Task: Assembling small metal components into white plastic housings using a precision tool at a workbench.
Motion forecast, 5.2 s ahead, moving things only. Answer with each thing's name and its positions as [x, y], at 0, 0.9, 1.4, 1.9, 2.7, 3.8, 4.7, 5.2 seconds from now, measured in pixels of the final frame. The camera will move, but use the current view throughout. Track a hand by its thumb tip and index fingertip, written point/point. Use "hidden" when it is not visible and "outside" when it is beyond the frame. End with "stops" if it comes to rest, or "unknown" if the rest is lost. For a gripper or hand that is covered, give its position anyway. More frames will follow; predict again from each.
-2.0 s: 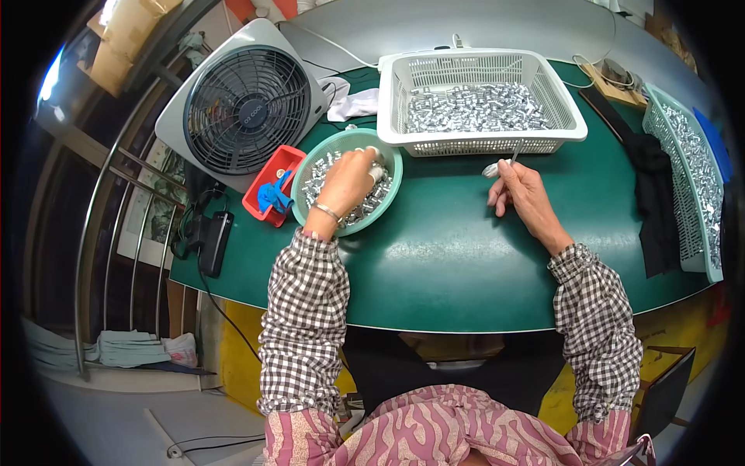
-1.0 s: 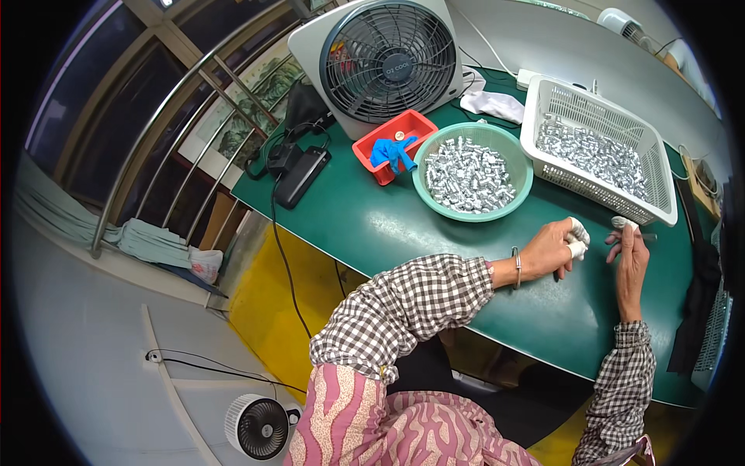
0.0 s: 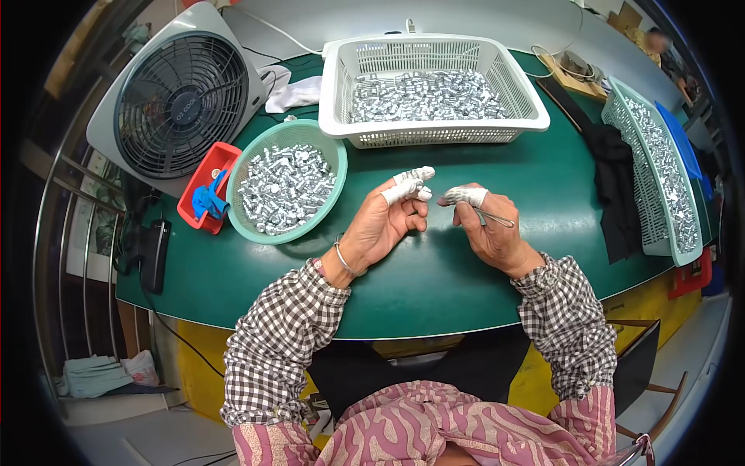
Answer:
thin metal pick tool: [480, 211] [479, 200] [469, 201] [468, 203] [473, 200] [428, 222] [425, 201] [440, 204]
left hand: [411, 184]/[428, 174] [415, 187]/[425, 171] [410, 186]/[425, 172] [411, 188]/[427, 174] [412, 183]/[428, 172] [402, 175]/[425, 180] [417, 169]/[438, 177] [420, 167]/[444, 178]
right hand: [460, 202]/[451, 198] [461, 193]/[453, 186] [453, 197]/[447, 191] [452, 198]/[446, 191] [452, 192]/[448, 196] [427, 220]/[434, 220] [426, 202]/[436, 204] [435, 202]/[444, 205]

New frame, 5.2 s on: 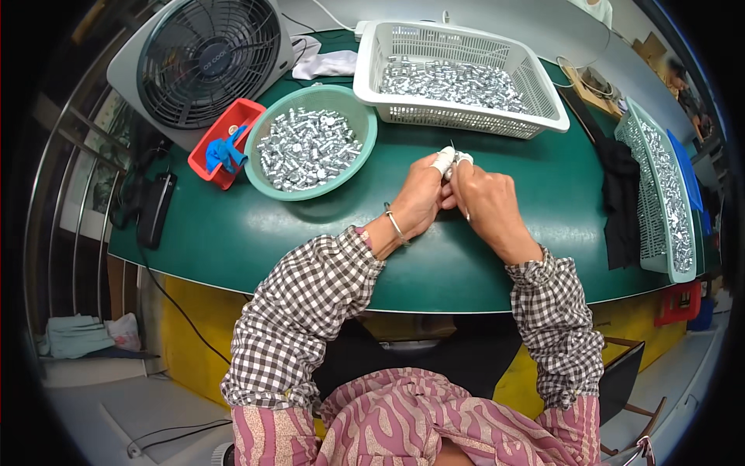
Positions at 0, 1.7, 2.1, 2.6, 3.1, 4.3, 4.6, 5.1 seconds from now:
thin metal pick tool: [460, 186] [482, 171] [483, 170] [485, 176] [482, 169] [502, 151] [498, 154] [507, 160]
small silver metal part: [452, 162] [439, 148] [429, 149] [433, 151] [446, 155] [433, 150] stops
left hand: [445, 148]/[466, 162] [429, 140]/[442, 140] [424, 144]/[439, 142] [427, 146]/[443, 143] [438, 148]/[449, 153] [430, 146]/[442, 147] stops
right hand: [454, 184]/[464, 188] [471, 170]/[464, 156] [473, 166]/[464, 153] [467, 170]/[458, 164] [469, 165]/[463, 159] [487, 149]/[472, 158] [483, 151]/[469, 161] [490, 155]/[476, 158]

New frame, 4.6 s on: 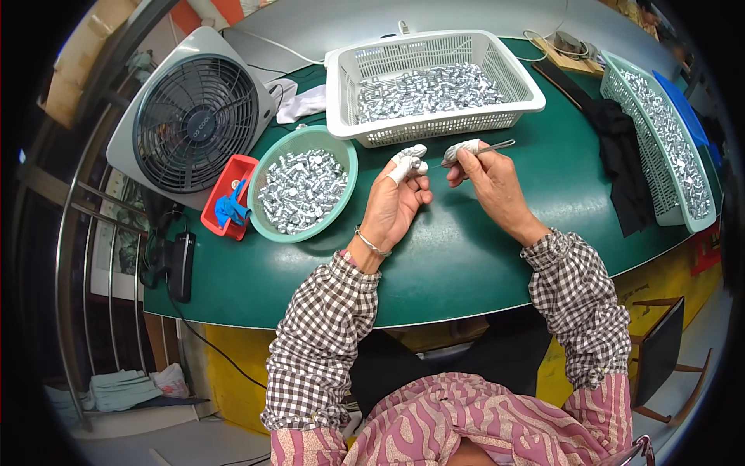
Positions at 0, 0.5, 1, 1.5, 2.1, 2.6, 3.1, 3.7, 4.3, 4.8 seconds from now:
thin metal pick tool: [477, 151] [485, 156] [479, 164] [473, 169] [472, 172] [470, 177] [462, 183] [461, 198] [465, 184] [480, 165]
small silver metal part: [417, 163] [420, 164] [422, 160] [428, 161] [431, 163] [432, 162] [433, 167] [425, 163] [436, 165] [411, 161]
left hand: [408, 159]/[422, 153] [410, 162]/[422, 156] [416, 163]/[425, 151] [418, 164]/[430, 153] [421, 165]/[432, 155] [417, 162]/[434, 157] [419, 165]/[436, 164] [416, 163]/[432, 167] [418, 164]/[437, 166] [401, 157]/[417, 154]
right hand: [461, 153]/[451, 165] [465, 156]/[456, 162] [461, 163]/[455, 160] [456, 168]/[451, 161] [455, 170]/[451, 160] [452, 175]/[447, 163] [447, 178]/[444, 167] [453, 185]/[444, 174] [450, 176]/[452, 168] [463, 161]/[461, 157]

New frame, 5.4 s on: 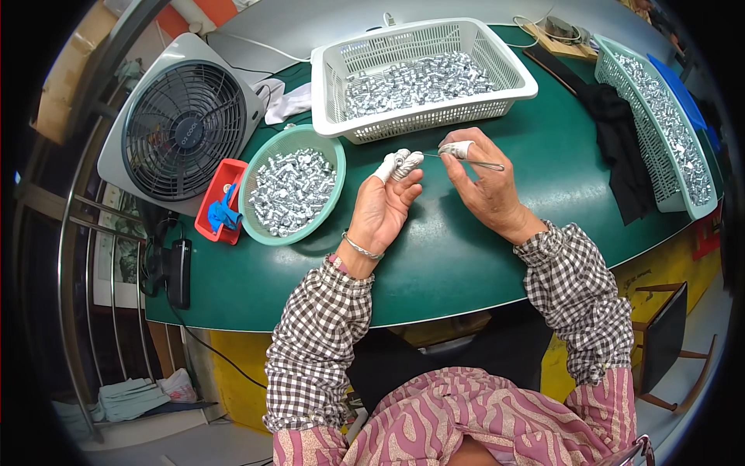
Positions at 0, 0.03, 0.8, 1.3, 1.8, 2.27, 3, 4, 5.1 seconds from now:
thin metal pick tool: [463, 161] [463, 160] [474, 141] [470, 129] [478, 128] [474, 130] [462, 140] [463, 180] [454, 189]
left hand: [388, 158]/[403, 155] [387, 158]/[403, 156] [401, 161]/[395, 151] [402, 154]/[410, 154] [398, 102]/[387, 94] [309, 183]/[303, 176] [406, 161]/[414, 149] [401, 171]/[409, 159] [402, 168]/[409, 156]
right hand: [449, 156]/[449, 152] [449, 157]/[450, 153] [460, 137]/[463, 134] [460, 129]/[462, 126] [464, 126]/[466, 125] [461, 129]/[463, 129] [455, 138]/[454, 134] [439, 175]/[435, 166] [438, 182]/[443, 181]

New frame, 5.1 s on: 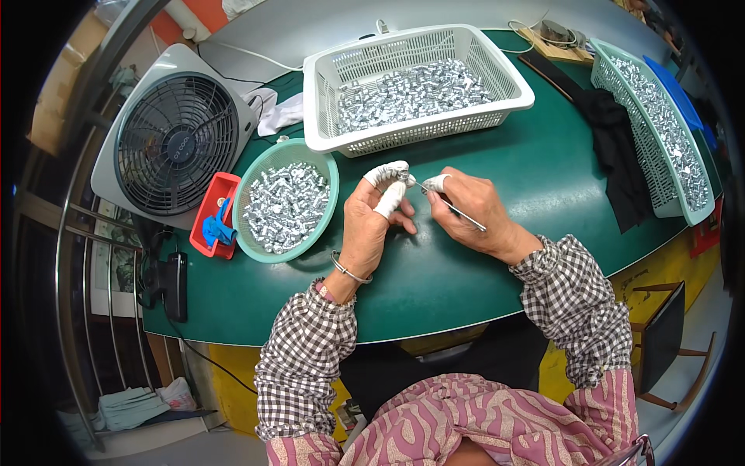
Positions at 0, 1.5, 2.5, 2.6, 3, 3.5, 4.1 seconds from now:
thin metal pick tool: [449, 205] [421, 201] [412, 209] [415, 213] [417, 215] [417, 221] [416, 212]
left hand: [397, 184]/[403, 171] [385, 175]/[416, 187] stops
right hand: [433, 197]/[439, 197] [398, 199]/[412, 208] [409, 214]/[423, 216] [409, 213]/[424, 216] [409, 217]/[423, 217] [411, 216]/[426, 222] [411, 210]/[425, 216]

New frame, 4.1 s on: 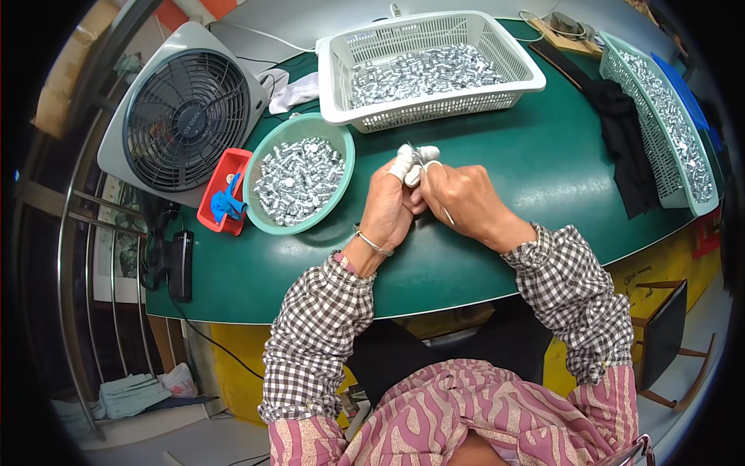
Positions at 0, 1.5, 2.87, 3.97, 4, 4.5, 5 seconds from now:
thin metal pick tool: [432, 186] [458, 165] [450, 164] [459, 146] [461, 148] [460, 146] [479, 123]
left hand: [404, 148]/[434, 157] [400, 150]/[417, 147] [403, 157]/[417, 157] [409, 156]/[420, 154] [410, 156]/[420, 154] [411, 157]/[423, 156] [413, 154]/[418, 152]
right hand: [427, 184]/[441, 190] [446, 153]/[442, 144] [431, 168]/[433, 158] [436, 156]/[432, 152] [438, 156]/[433, 152] [444, 145]/[438, 153] [472, 112]/[463, 136]

